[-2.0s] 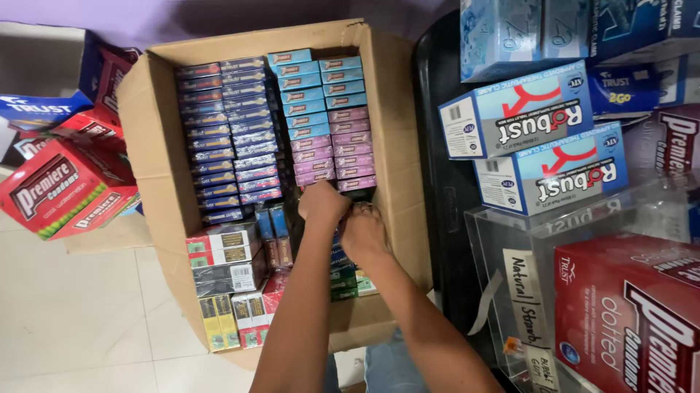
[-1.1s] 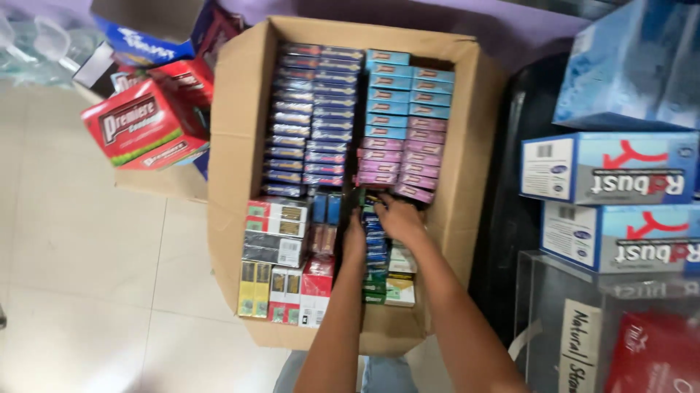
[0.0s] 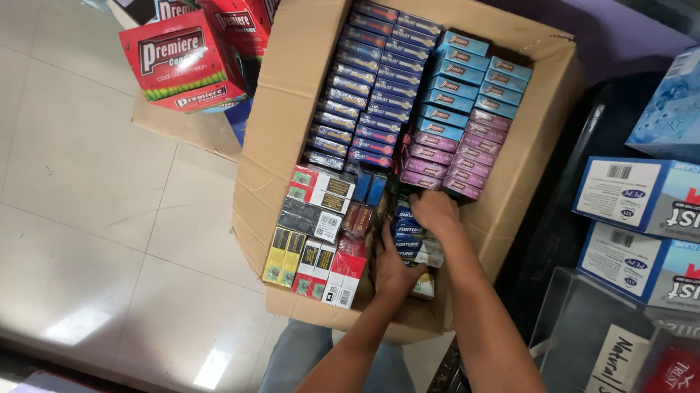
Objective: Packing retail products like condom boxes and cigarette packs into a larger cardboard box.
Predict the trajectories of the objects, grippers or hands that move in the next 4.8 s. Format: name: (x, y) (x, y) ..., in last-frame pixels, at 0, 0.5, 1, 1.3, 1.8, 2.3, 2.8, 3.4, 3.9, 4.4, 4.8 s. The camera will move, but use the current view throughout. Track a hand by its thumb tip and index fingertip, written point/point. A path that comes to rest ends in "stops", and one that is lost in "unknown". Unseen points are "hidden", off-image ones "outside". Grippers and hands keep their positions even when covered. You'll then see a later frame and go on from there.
row of blue Fortune cigarette packs: (407, 231) (402, 215) (398, 207) (398, 205) (398, 230) (397, 226) stops
row of white cigarette packs: (432, 252) (432, 252) (432, 252) (432, 252) (432, 252) (432, 252) (432, 252) (432, 252) (433, 237) (435, 241) (432, 244)
left hand: (425, 267)/(384, 219) (425, 232)/(388, 187) (424, 206)/(396, 173) (423, 193)/(388, 167) (396, 193)/(387, 173) (399, 243)/(394, 203) (380, 376)/(394, 350) (405, 321)/(414, 310) (421, 260)/(424, 248) (424, 270)/(434, 249) (420, 273)/(423, 261)
right hand: (413, 195)/(422, 204) (415, 197)/(419, 201) (422, 182)/(424, 164) (425, 187)/(422, 166) (418, 221)/(420, 199) (412, 296)/(422, 267) (417, 312)/(415, 292) (421, 198)/(427, 200) (427, 206)/(425, 203) (424, 212)/(424, 211) (419, 218)/(416, 218)

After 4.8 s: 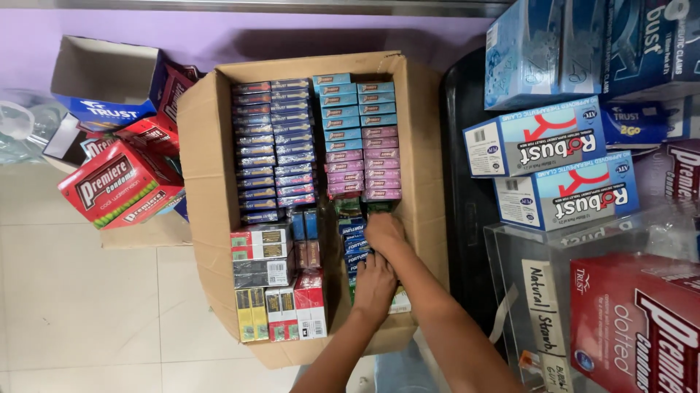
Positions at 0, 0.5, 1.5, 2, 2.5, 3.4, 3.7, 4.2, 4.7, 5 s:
row of white cigarette packs: (385, 246) (386, 245) (388, 243) (388, 234) (385, 224) stops
green, white and gold cigarette pack: (399, 300) (399, 300) (399, 300) (399, 300) hidden hidden (394, 273) stops
left hand: (386, 274)/(385, 262) (383, 284)/(377, 261) (386, 294)/(386, 284) (380, 283)/(382, 271) (378, 253)/(373, 248) (374, 258)/(380, 243) (376, 255)/(382, 243) (376, 254)/(382, 242) (380, 257)/(381, 244) (382, 263)/(382, 250)
right hand: (372, 227)/(371, 227) (378, 223)/(371, 210) (385, 246)/(372, 199) (379, 226)/(371, 200) (392, 260)/(390, 257) (378, 294)/(375, 292) (392, 290)/(391, 285) (373, 283)/(374, 279) (382, 290)/(382, 277) (387, 292)/(389, 282)

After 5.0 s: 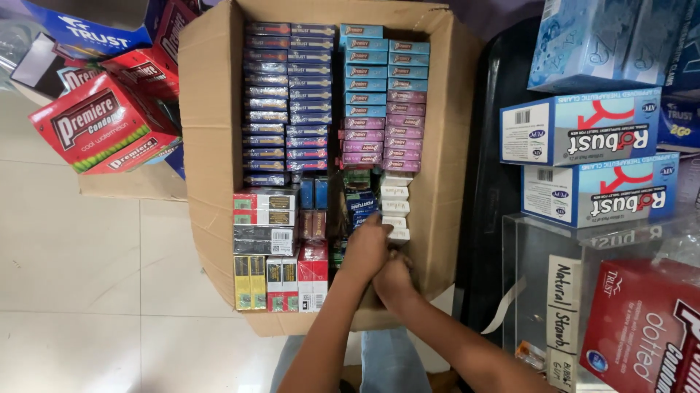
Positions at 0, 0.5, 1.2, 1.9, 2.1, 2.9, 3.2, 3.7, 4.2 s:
row of blue Fortune cigarette packs: (362, 209) (359, 223) (364, 213) (352, 221) (353, 221) (359, 234) (359, 235) (361, 229) (359, 226)
row of white cigarette packs: (395, 207) (391, 213) (389, 230) (387, 237) stops
left hand: (387, 245)/(389, 232) (363, 270)/(363, 256) (360, 219)/(365, 187) (361, 274)/(341, 239) (380, 277)/(343, 236) (366, 268)/(342, 254) (357, 258)/(333, 242) (365, 241)/(345, 211) (370, 244)/(343, 213)
right hand: (385, 273)/(388, 263) (392, 216)/(388, 192) (386, 224)/(384, 201) (343, 223)/(341, 192) (348, 230)/(345, 193) (347, 209)/(358, 183) (347, 197)/(358, 184) (346, 210)/(355, 189) (337, 192)/(351, 193)

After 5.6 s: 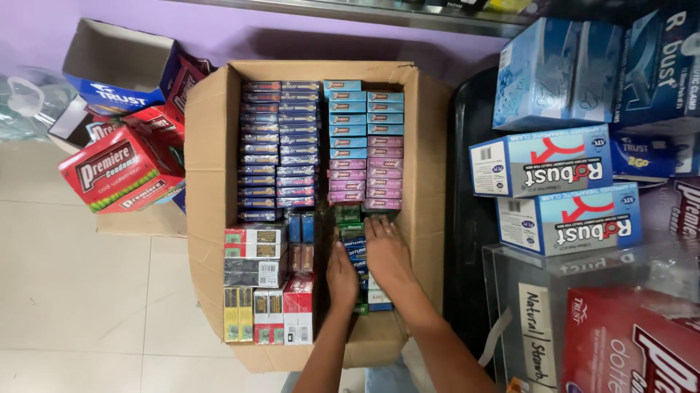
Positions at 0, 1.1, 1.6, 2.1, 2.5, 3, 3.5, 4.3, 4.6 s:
large cardboard box with green tape: (319, 210) (319, 210) (319, 210) (319, 210) (319, 210) (319, 210) (315, 212) (299, 213) (303, 215)
left hand: (339, 244)/(337, 239) (221, 342)/(195, 317) (241, 351)/(230, 311) (241, 344)/(237, 307) (233, 351)/(236, 317) (263, 353)/(257, 328) (255, 376)/(256, 371) (236, 315)/(242, 319) (212, 304)/(231, 309)
right hand: (373, 239)/(371, 218) (323, 355)/(328, 327) (280, 345)/(298, 277) (282, 345)/(294, 281) (290, 355)/(305, 287) (382, 363)/(409, 333) (390, 375)/(395, 362) (293, 374)/(276, 344) (305, 358)/(281, 318)

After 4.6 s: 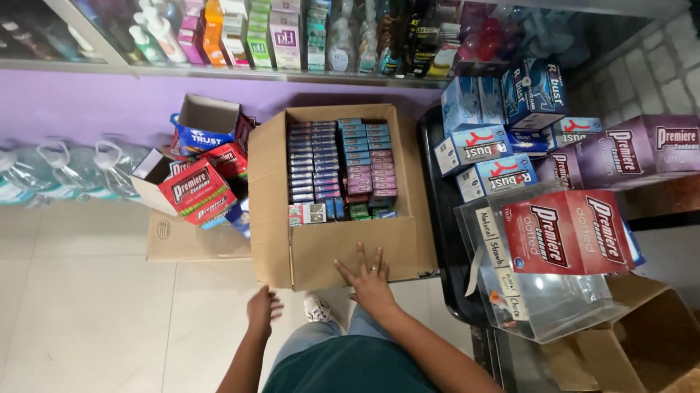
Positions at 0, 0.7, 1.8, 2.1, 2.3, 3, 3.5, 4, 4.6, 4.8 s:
large cardboard box with green tape: (341, 196) (338, 193) (347, 200) (344, 201) (343, 204) (351, 212) stops
left hand: (269, 284)/(280, 292) (248, 270)/(247, 263) (328, 273)/(327, 269) (313, 278)/(318, 270) (298, 281)/(306, 270) (276, 286)/(288, 269) (279, 289)/(288, 271) (276, 294)/(283, 278) (273, 298)/(279, 281) (272, 299)/(277, 282)
right hand: (350, 297)/(336, 260) (339, 284)/(318, 247) (421, 259)/(416, 262) (408, 265)/(405, 264) (400, 276)/(396, 276) (377, 305)/(373, 308) (410, 310)/(396, 309) (418, 268)/(417, 274) (411, 210)/(426, 205) (413, 219)/(443, 209)

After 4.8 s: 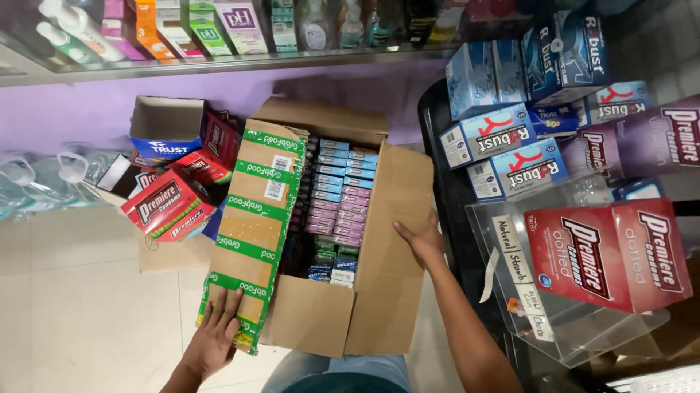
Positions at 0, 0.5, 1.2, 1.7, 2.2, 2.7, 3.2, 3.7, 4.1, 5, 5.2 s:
large cardboard box with green tape: (317, 229) (308, 242) (291, 236) (292, 236) (311, 223) (335, 207) (345, 205) (347, 189) (338, 179) (342, 193) (342, 193)
small pink condom packs: (319, 224) (319, 224) (319, 224) (319, 224) (319, 224) (319, 224) (319, 224) (319, 224) (319, 224) (358, 169) (352, 144)
left hand: (234, 340)/(237, 321) (240, 346)/(238, 322) (233, 336)/(236, 323) (235, 344)/(244, 319) (278, 329)/(284, 314) (329, 301)/(328, 296) (339, 299)/(332, 284) (351, 246)/(347, 230) (350, 222)/(352, 221) (354, 194)/(347, 191) (349, 190)/(345, 180)
right hand: (396, 226)/(432, 209) (396, 245)/(425, 208) (278, 310)/(299, 251) (284, 310)/(300, 251) (321, 290)/(320, 238) (342, 253)/(348, 213) (347, 265)/(352, 224) (423, 234)/(420, 227) (403, 227)/(403, 213) (370, 205)/(366, 206) (368, 194)/(362, 192)

